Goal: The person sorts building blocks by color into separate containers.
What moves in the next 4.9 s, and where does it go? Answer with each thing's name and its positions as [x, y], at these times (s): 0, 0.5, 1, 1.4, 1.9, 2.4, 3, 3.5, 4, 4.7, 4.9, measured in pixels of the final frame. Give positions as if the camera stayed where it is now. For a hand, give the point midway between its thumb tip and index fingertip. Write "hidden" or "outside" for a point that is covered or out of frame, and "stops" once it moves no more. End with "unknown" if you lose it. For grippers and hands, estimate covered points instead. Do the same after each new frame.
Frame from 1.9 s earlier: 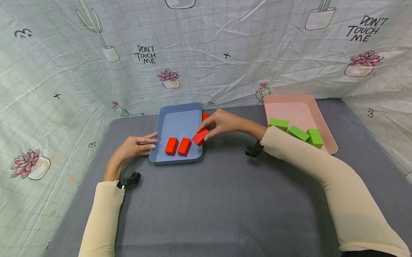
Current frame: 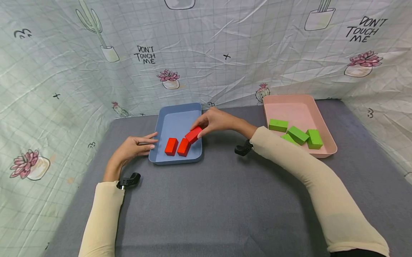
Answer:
red block: [194, 135] [193, 134] [191, 136] [188, 134] [188, 130] [187, 129] [185, 129] [182, 129] [179, 132] stops
right hand: [193, 135] [192, 134] [190, 136] [187, 133] [188, 129] [186, 128] [184, 128] [181, 128] [178, 131] [178, 130] [180, 125]

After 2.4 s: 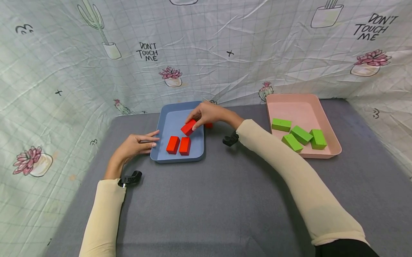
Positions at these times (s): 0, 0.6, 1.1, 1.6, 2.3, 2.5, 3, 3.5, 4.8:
right hand: [188, 126] [186, 127] [183, 127] [180, 129] [180, 128] [182, 124] [192, 112] [206, 112] [210, 119]

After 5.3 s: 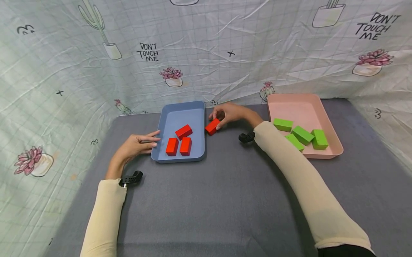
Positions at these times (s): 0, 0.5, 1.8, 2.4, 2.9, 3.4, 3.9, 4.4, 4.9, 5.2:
red block: [212, 126] [213, 125] [217, 127] [213, 128] [210, 125] [210, 123] [208, 123] [206, 124] stops
right hand: [216, 124] [211, 123] [216, 128] [212, 129] [209, 126] [209, 124] [208, 123] [205, 123] [203, 123] [201, 124]

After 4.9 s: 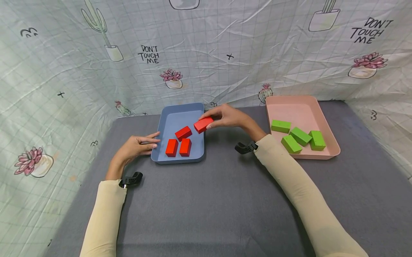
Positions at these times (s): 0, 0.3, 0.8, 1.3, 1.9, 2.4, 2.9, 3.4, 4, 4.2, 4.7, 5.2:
red block: [203, 125] [202, 126] [200, 127] [199, 128] [199, 130] [198, 130] [197, 131] stops
right hand: [203, 124] [201, 125] [199, 126] [197, 129] [197, 130] [196, 131] [196, 132] stops

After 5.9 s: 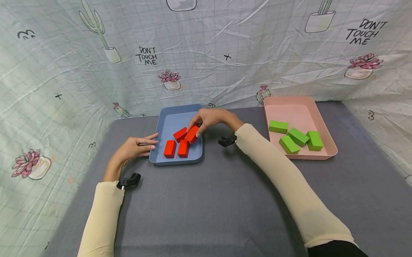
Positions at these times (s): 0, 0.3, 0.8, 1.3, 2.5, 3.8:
right hand: [190, 135] [191, 134] [191, 134] [188, 133] [185, 134] [224, 134]

